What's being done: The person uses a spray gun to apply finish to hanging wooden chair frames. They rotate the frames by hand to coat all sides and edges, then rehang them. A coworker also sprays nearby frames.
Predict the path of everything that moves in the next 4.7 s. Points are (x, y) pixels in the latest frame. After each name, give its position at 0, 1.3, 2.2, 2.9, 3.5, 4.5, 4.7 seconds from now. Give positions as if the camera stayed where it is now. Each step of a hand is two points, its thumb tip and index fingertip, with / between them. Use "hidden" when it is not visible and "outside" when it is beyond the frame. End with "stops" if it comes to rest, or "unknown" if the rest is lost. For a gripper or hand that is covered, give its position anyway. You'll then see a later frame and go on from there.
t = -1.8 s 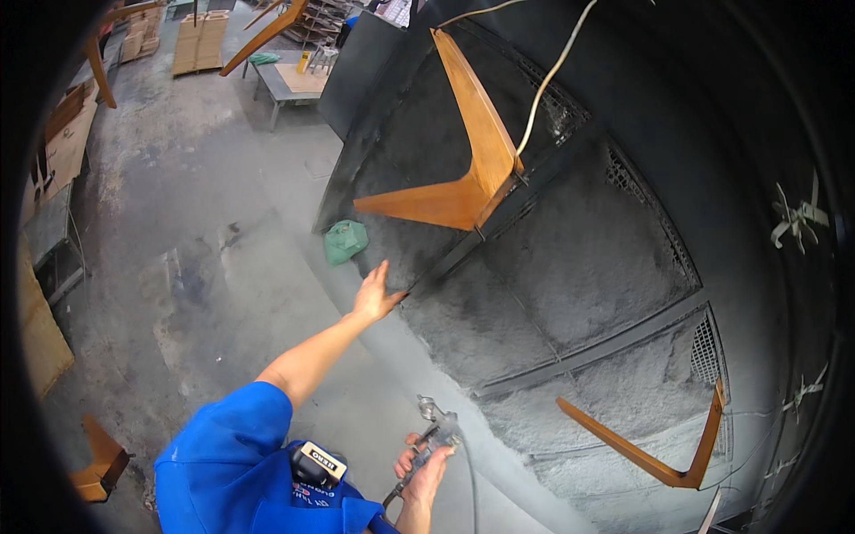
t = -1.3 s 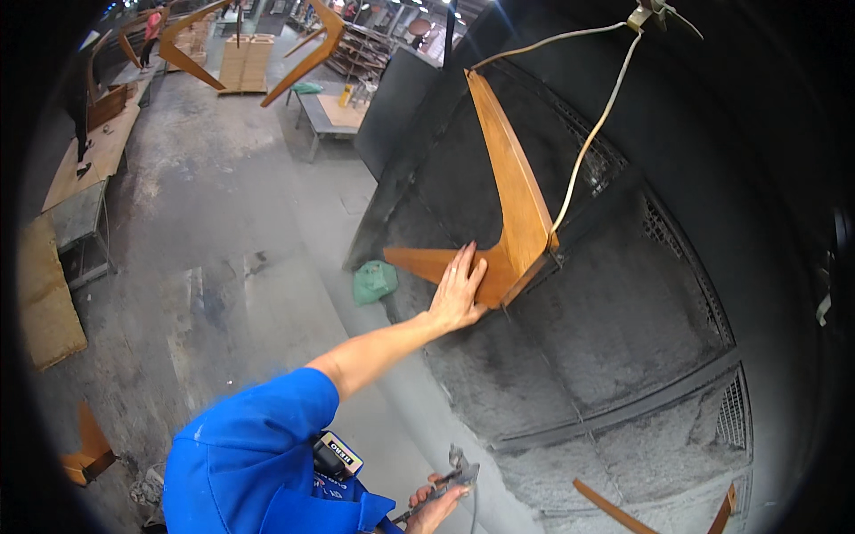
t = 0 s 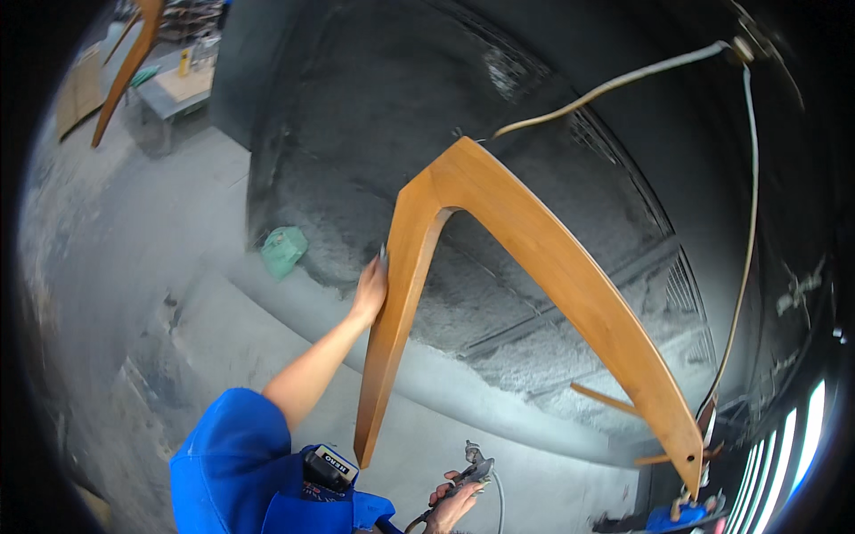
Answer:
metal spray gun with hose: (470, 473) outside (516, 515) (579, 512) (580, 510) (658, 491) (656, 495)
V-shaped wooden chair frame: (448, 180) (594, 369) (522, 255) (550, 252) (551, 244) (553, 291) (553, 276)
left hand: (379, 256)/(390, 256) (377, 430)/(394, 434) (345, 407)/(353, 411) (352, 393)/(358, 399) (473, 322)/(466, 294) (466, 335)/(456, 318) (465, 325)/(456, 306)
right hand: (482, 481)/(451, 478) outside outside/(518, 499) outside/(580, 490) outside/(559, 507) (663, 507)/(652, 479) (655, 509)/(647, 485)

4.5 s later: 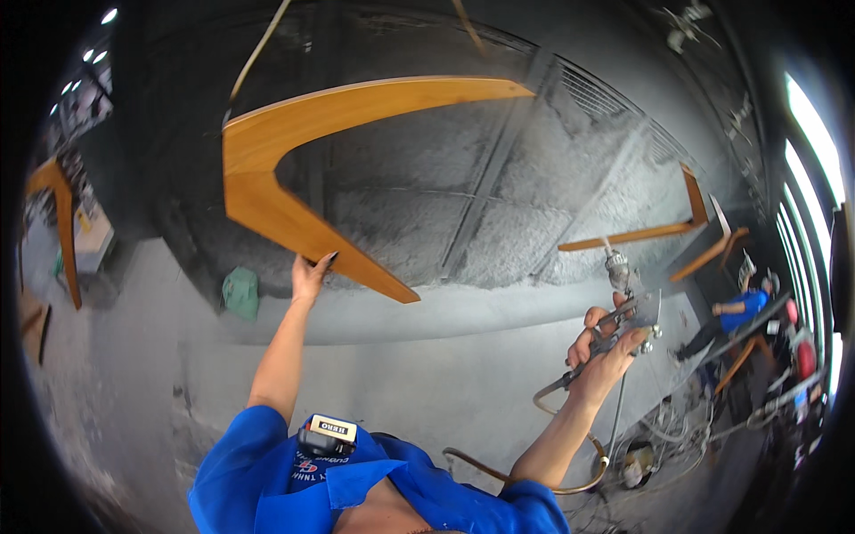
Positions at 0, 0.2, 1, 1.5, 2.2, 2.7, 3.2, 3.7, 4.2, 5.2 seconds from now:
metal spray gun with hose: (631, 307) (637, 314) (628, 361) (501, 362) (488, 445) (367, 419) (493, 453) (509, 427) (757, 209) (706, 188)
V-shaped wooden chair frame: (251, 167) (256, 157) (270, 155) (285, 154) (312, 149) (324, 153) (334, 155) (388, 173) (335, 129) (356, 170)
left hand: (331, 253)/(320, 244) (326, 245)/(314, 235) (335, 246)/(323, 234) (284, 209)/(290, 197) (265, 168)/(268, 159) (285, 176)/(286, 164) (280, 180)/(284, 170) (332, 206)/(338, 196) (403, 258)/(415, 254) (434, 247)/(442, 235)
right hand: (648, 330)/(615, 294) (643, 336)/(620, 305) (641, 384)/(615, 347) (516, 397)/(481, 357) (493, 452)/(475, 440) (365, 474)/(356, 399) (498, 457)/(480, 448) (531, 461)/(484, 413) unknown

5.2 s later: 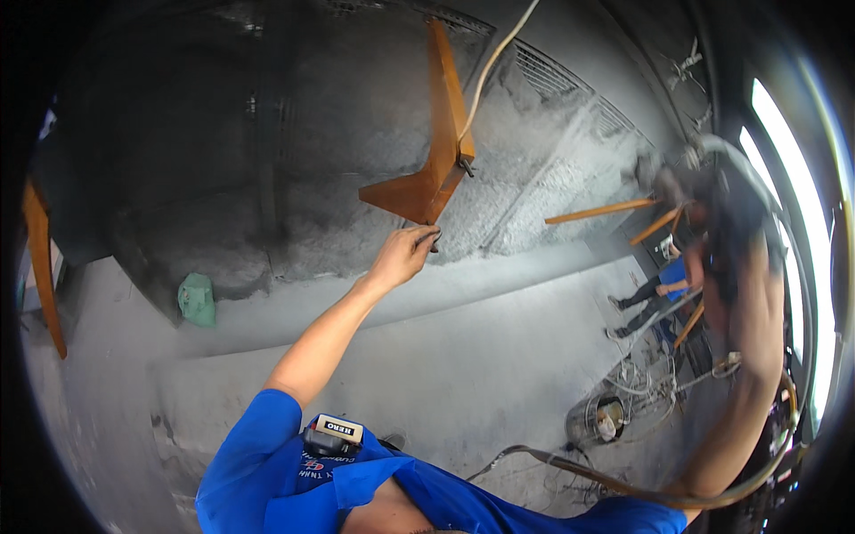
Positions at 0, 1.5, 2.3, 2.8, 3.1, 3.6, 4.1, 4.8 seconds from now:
metal spray gun with hose: (715, 214) (600, 412) (580, 340) (596, 332) (578, 325) (605, 365) (586, 361) (605, 394)
V-shaped wooden chair frame: (438, 176) (531, 175) (550, 164) (565, 174) (566, 167) (550, 173) (574, 185) (551, 184)
left hand: (434, 237)/(439, 224) (563, 236)/(568, 215) (480, 11)/(472, 1) (488, 15)/(478, 9) (475, 21)/(466, 17) (462, 19)/(446, 7) (496, 16)/(466, 16) (465, 9)/(443, 6)
right hand: (752, 230)/(705, 222) (602, 426)/(591, 410) (592, 358)/(571, 336) (614, 358)/(574, 321) (591, 348)/(555, 316) (613, 383)/(591, 356) (600, 386)/(567, 354) (615, 416)/(591, 385)

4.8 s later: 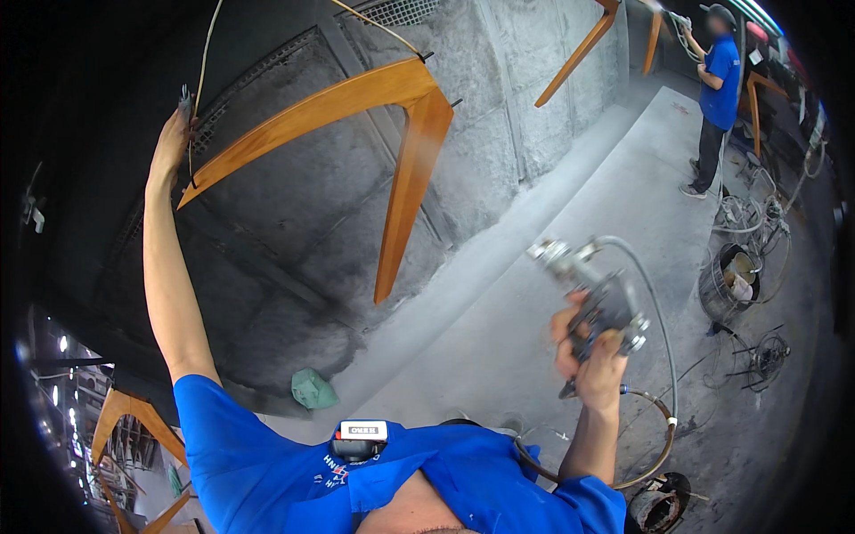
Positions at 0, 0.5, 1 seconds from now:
metal spray gun with hose: (597, 299) (603, 325) (627, 332)
V-shaped wooden chair frame: (421, 93) (412, 100) (438, 96)
left hand: (181, 102)/(191, 101) (190, 110)/(193, 105) (206, 106)/(203, 98)
right hand: (624, 335)/(578, 291) (609, 371)/(581, 313) (634, 372)/(613, 320)

